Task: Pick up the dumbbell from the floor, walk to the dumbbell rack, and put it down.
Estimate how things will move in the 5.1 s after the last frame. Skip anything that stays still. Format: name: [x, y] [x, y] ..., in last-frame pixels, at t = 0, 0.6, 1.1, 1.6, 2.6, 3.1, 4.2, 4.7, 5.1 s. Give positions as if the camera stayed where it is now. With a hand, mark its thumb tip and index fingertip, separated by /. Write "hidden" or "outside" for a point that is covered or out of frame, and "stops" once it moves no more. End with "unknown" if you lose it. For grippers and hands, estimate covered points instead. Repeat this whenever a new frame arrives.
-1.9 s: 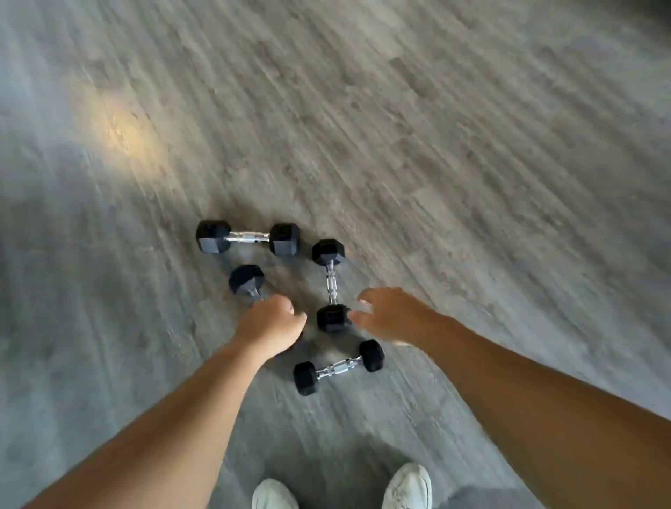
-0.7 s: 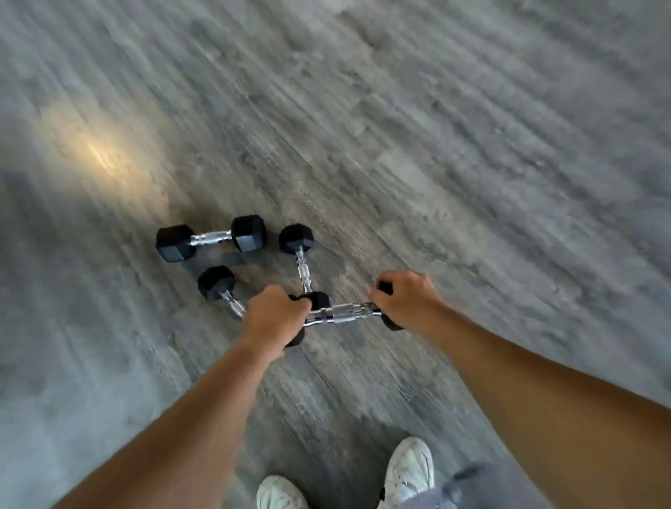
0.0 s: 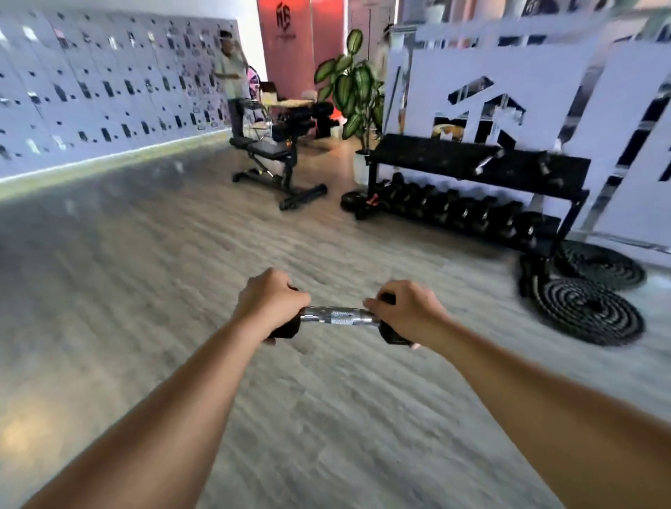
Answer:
small black hex dumbbell: [341, 316] [383, 167] [386, 133] [388, 119] [399, 126] [397, 146] [398, 131] hidden hidden
left hand: [302, 296]/[301, 299] [364, 165]/[358, 169] [371, 135]/[367, 139] [377, 122]/[373, 124] [391, 130]/[390, 132] [389, 150]/[388, 150] [367, 125]/[366, 130] [347, 129]/[350, 136] [364, 153]/[360, 160]
right hand: [366, 291]/[381, 308] [400, 163]/[409, 174] [394, 131]/[402, 140] [397, 117]/[402, 124] [404, 126]/[407, 127] [403, 146]/[404, 146] [378, 126]/[382, 128] [350, 124]/[347, 132] [356, 139]/[352, 150]

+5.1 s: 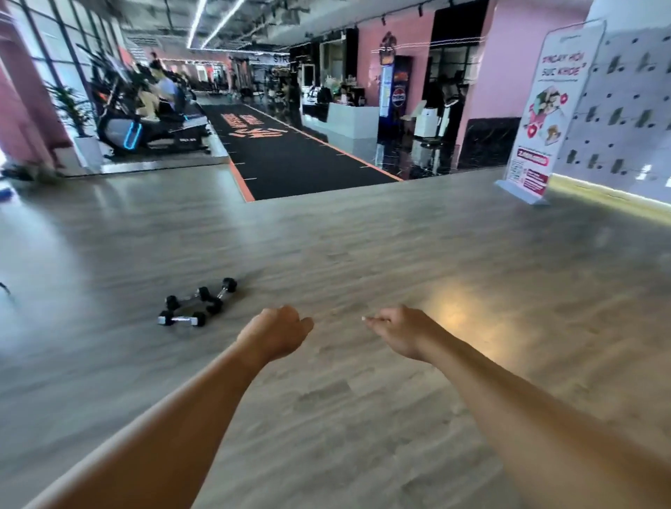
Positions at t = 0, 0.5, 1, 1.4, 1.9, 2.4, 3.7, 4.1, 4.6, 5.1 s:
medium black hex dumbbell: [181, 319] [181, 319] [181, 319] [181, 319] [181, 319] [184, 319] [183, 223] [202, 192] [251, 226] [296, 331]
left hand: [297, 313]/[299, 318] [180, 246]/[169, 260] [123, 213]/[112, 222] [128, 203]/[119, 210] [147, 236]/[146, 241] [170, 304]/[165, 307] [169, 207]/[168, 208] [190, 177]/[192, 175] [241, 202]/[241, 198] [292, 283]/[305, 282]
right hand: [362, 316]/[371, 333] [225, 237]/[237, 249] [163, 206]/[175, 217] [165, 205]/[178, 214] [178, 236]/[185, 242] [190, 309]/[200, 311] [192, 216]/[196, 218] [206, 187]/[210, 190] [243, 225]/[244, 230] [271, 336]/[268, 347]

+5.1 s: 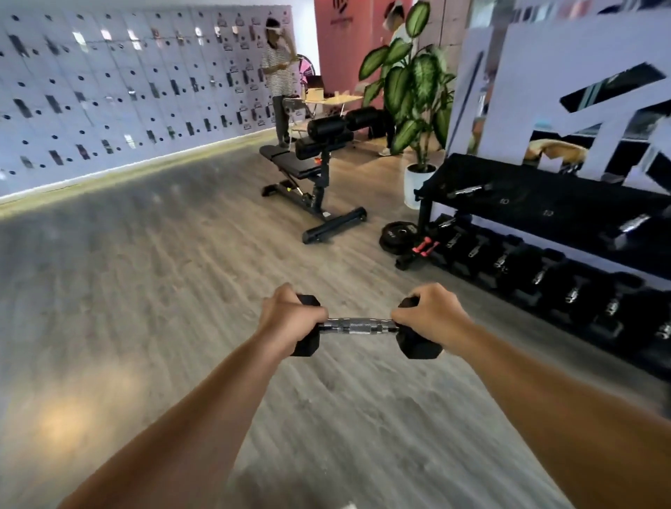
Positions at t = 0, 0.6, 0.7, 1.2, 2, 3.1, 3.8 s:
medium black hex dumbbell: [359, 326] [466, 221] [477, 213] [510, 184] [513, 176] [509, 193] hidden
left hand: [327, 312]/[316, 305] [447, 204]/[438, 199] [458, 195]/[450, 192] [495, 170]/[488, 167] [507, 165]/[507, 160] [512, 180]/[514, 175] [441, 153]/[432, 164]
right hand: [398, 312]/[406, 317] [495, 212]/[503, 219] [503, 206]/[512, 213] [533, 176]/[541, 180] [529, 177]/[534, 178] [525, 181]/[528, 187] [460, 142]/[469, 143]

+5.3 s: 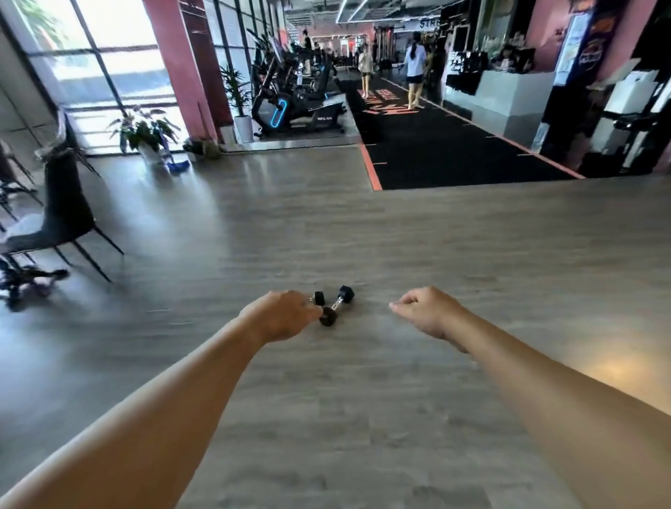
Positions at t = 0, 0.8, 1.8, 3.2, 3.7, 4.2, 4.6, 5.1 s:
medium black hex dumbbell: [315, 299] [315, 299] [303, 293] [330, 199] [377, 192] [445, 322] outside hidden
left hand: [320, 305]/[303, 322] [280, 203]/[274, 213] [294, 280]/[288, 283] [318, 187]/[316, 188] [371, 175]/[373, 174] [453, 284]/[460, 281] outside unknown
right hand: [386, 303]/[398, 317] [313, 201]/[321, 204] [311, 279]/[319, 280] [341, 194]/[345, 196] [384, 192]/[387, 195] [439, 341]/[440, 350] outside unknown

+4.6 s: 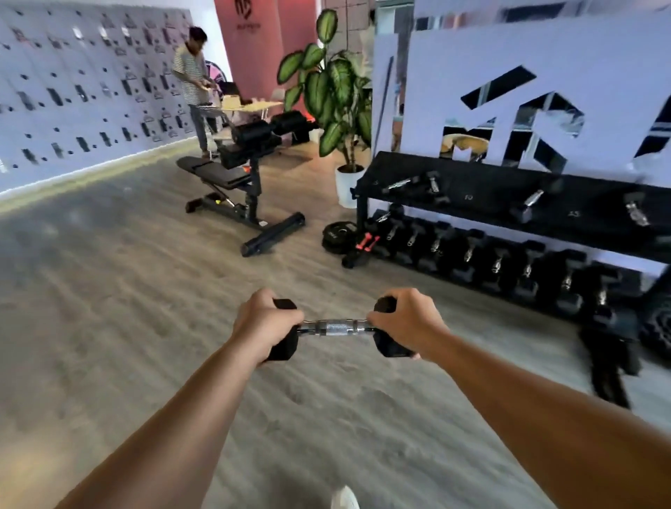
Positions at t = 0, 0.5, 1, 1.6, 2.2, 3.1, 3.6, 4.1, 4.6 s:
medium black hex dumbbell: [335, 327] [427, 229] [477, 180] [486, 165] [479, 182] [477, 177] hidden hidden hidden
left hand: [297, 315]/[288, 312] [406, 218]/[399, 216] [457, 179]/[451, 176] [470, 167]/[464, 167] [468, 192]/[461, 194] [432, 173]/[427, 175] [389, 198]/[383, 207] [363, 287]/[365, 301] [266, 470]/[286, 474]
right hand: [371, 315]/[380, 319] [456, 227]/[463, 228] [495, 181]/[502, 182] [499, 165]/[506, 165] [486, 180]/[485, 177] [446, 168]/[442, 171] [401, 181]/[387, 186] [358, 250]/[340, 259] [221, 372]/[182, 392]

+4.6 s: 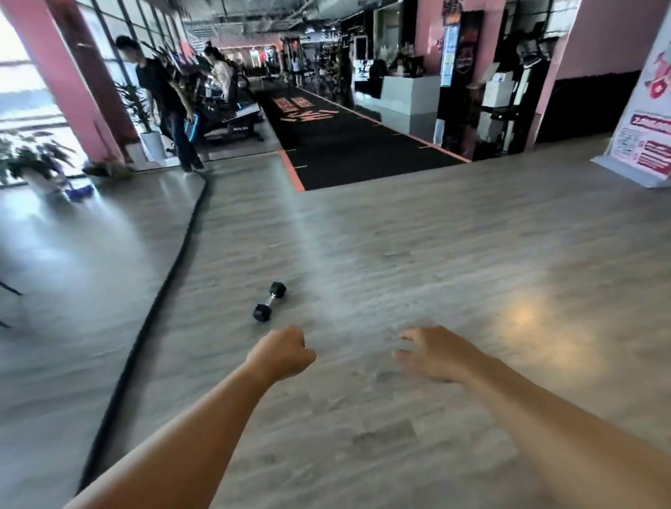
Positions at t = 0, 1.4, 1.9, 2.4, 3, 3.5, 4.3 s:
large black hex dumbbell: [269, 301] [269, 301] [269, 301] [270, 300] [270, 301] [266, 269] [286, 172]
left hand: [305, 355]/[290, 360] [240, 223]/[237, 227] [243, 258]/[240, 261] [263, 302]/[258, 310] [261, 304]/[258, 310] [256, 270]/[251, 275] [277, 167]/[272, 167]
right hand: [390, 350]/[401, 332] [265, 207]/[266, 209] [261, 240]/[264, 242] [269, 291]/[269, 292] [270, 291]/[273, 291] [270, 259]/[272, 260] [298, 165]/[305, 167]

